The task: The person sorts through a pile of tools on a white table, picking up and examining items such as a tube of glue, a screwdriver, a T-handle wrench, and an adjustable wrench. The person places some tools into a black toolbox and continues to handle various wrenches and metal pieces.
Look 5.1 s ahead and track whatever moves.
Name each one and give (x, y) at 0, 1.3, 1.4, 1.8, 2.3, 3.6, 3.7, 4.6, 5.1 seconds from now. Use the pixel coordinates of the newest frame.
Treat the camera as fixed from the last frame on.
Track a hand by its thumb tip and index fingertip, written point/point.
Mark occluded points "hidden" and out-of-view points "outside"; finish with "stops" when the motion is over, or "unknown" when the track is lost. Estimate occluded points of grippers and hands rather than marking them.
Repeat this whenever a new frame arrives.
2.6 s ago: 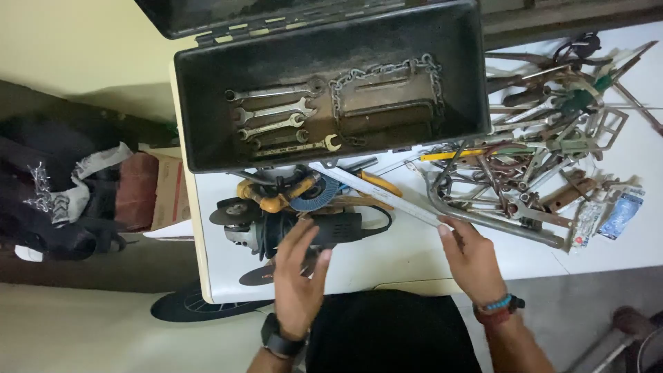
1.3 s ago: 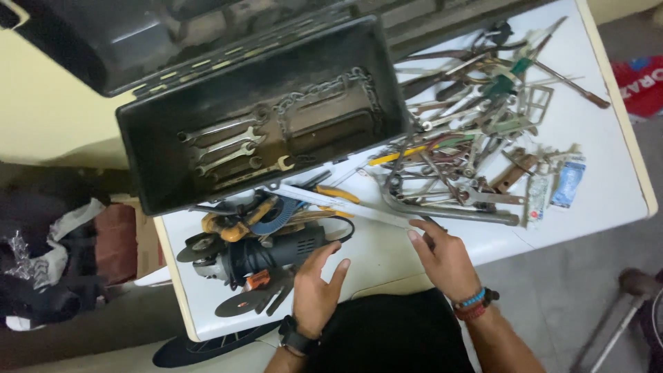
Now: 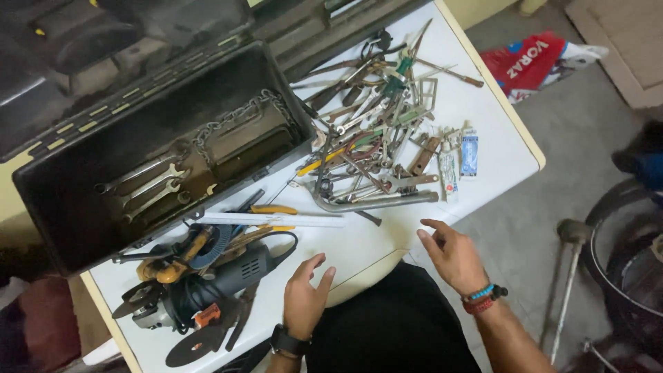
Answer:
blue and white glue tube: (469, 152) (469, 152) (469, 152) (482, 138) (590, 78) (623, 75) (618, 80) (604, 77) (609, 78)
left hand: (332, 269)/(324, 256) (403, 204)/(392, 196) (408, 200)/(400, 193) (456, 169)/(441, 166) (582, 100)/(568, 114) (600, 97)/(597, 123) (600, 100)/(593, 130) (599, 88)/(582, 119) (598, 107)/(587, 140)
right hand: (421, 233)/(423, 223) (486, 160)/(488, 161) (479, 154)/(484, 156) (472, 145)/(477, 150) (561, 90)/(554, 96) (608, 72)/(595, 93) (608, 80)/(581, 103) (590, 84)/(555, 101) (596, 80)/(564, 102)

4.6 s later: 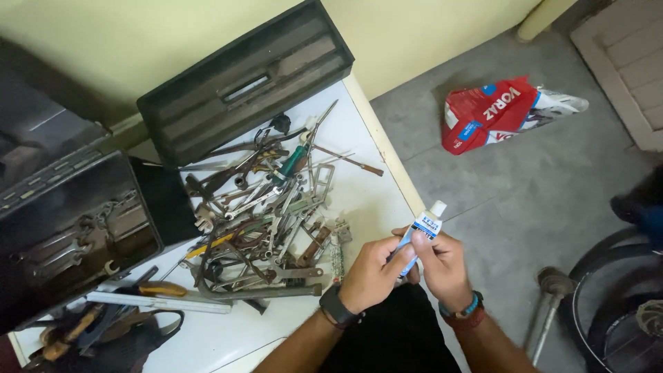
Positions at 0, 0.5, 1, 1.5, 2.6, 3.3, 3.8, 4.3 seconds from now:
blue and white glue tube: (416, 237) (431, 233) (438, 236) (426, 238) (376, 250) (368, 246) (343, 249) (353, 237)
left hand: (414, 246)/(411, 266) (422, 260)/(417, 288) (439, 256)/(434, 274) (430, 250)/(426, 278) (358, 267)/(392, 262) (373, 274)/(360, 227) (358, 351)/(333, 245) (348, 316)/(347, 230)
right hand: (416, 235)/(394, 237) (433, 223)/(411, 235) (447, 221)/(420, 229) (435, 221)/(404, 237) (390, 222)/(384, 243) (380, 244)/(376, 201) (374, 283)/(358, 212) (361, 248)/(366, 206)

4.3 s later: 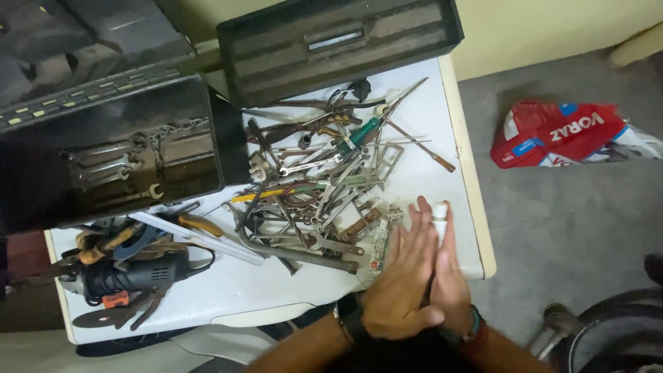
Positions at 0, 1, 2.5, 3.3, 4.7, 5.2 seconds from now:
blue and white glue tube: (438, 233) (421, 212) stops
crumpled silver and green glue tube: (378, 249) hidden (425, 234) (442, 222) (425, 237) (434, 254)
left hand: (438, 317)/(433, 224) (394, 243)/(382, 250) (445, 248)/(416, 268) (447, 272)/(443, 272) (389, 209)/(388, 198) (400, 242)/(398, 228)
right hand: (445, 247)/(451, 203) (431, 221)/(442, 197) (426, 264)/(436, 299) (431, 262)/(428, 282) (441, 241)/(440, 267) (452, 276)/(432, 280)

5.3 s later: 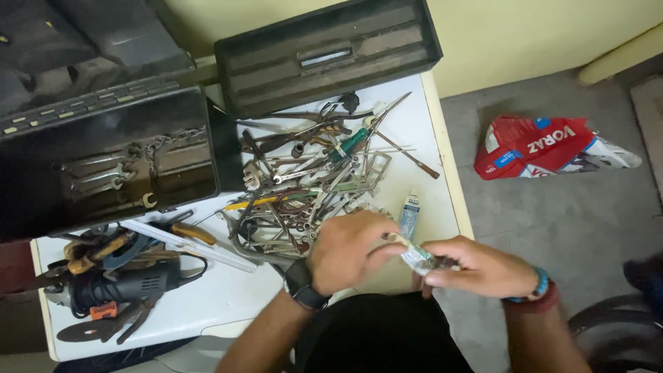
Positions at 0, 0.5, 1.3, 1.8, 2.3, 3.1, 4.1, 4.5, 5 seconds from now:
crumpled silver and green glue tube: (416, 256) (406, 246) (404, 281) (392, 263) (394, 270) (397, 235) (400, 236) (400, 231) (410, 222)
left hand: (407, 248)/(399, 236) (394, 225)/(378, 244) (397, 273)/(371, 278) (381, 245)/(369, 267) (387, 265)/(371, 267) (381, 221)/(378, 222) (402, 224)/(412, 231) (404, 225)/(416, 223) (416, 216)/(429, 228)
right hand: (426, 279)/(413, 279) (397, 260)/(394, 239) (399, 294)/(413, 294) (386, 269)/(396, 269) (384, 281)/(393, 280) (397, 245)/(397, 243) (402, 250)/(408, 278) (400, 248)/(406, 271) (407, 249)/(417, 271)

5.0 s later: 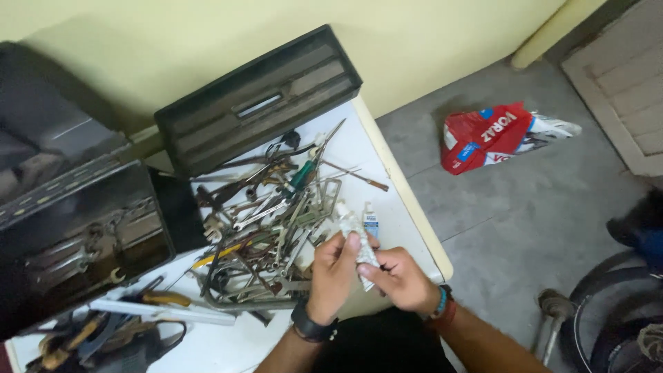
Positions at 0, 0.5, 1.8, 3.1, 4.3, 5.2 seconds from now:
crumpled silver and green glue tube: (356, 241) (363, 240) (360, 246) (356, 236) (359, 220) (362, 213)
green-handled screwdriver: (307, 168) (307, 168) (307, 168) (307, 168) (307, 168) (217, 205)
left hand: (356, 236)/(373, 244) (348, 232)/(372, 222) (342, 228)/(355, 227) (364, 239)/(358, 255) (286, 234)/(276, 230) (213, 210)/(203, 200)
right hand: (361, 268)/(376, 287) (364, 267)/(374, 285) (365, 261)/(364, 288) (359, 266)/(369, 286) (361, 237)/(369, 248) (364, 228)/(370, 240)

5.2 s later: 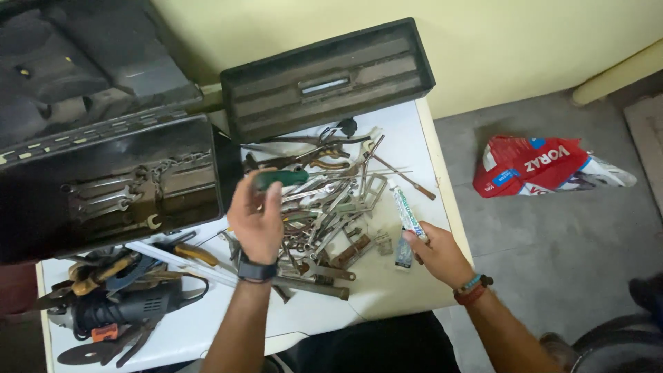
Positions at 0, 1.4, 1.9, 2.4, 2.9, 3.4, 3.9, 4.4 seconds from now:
crumpled silver and green glue tube: (408, 218) (393, 219) (371, 229) (357, 226) (359, 225) (374, 226) stops
green-handled screwdriver: (280, 179) (302, 344) (278, 290) (248, 275) (258, 282) (280, 265) (270, 291) (274, 291)
left hand: (274, 182)/(267, 171) (308, 339)/(312, 333) (284, 286)/(291, 271) (243, 257)/(251, 240) (224, 257)/(230, 243) (242, 259)/(243, 252) (246, 260)/(253, 253) (249, 260)/(254, 251)
right hand: (407, 233)/(411, 246) (394, 237)/(399, 248) (374, 250)/(383, 264) (360, 248)/(361, 253) (358, 247)/(361, 251) (370, 247)/(374, 254) (368, 247)/(372, 252) (378, 250)/(378, 240)

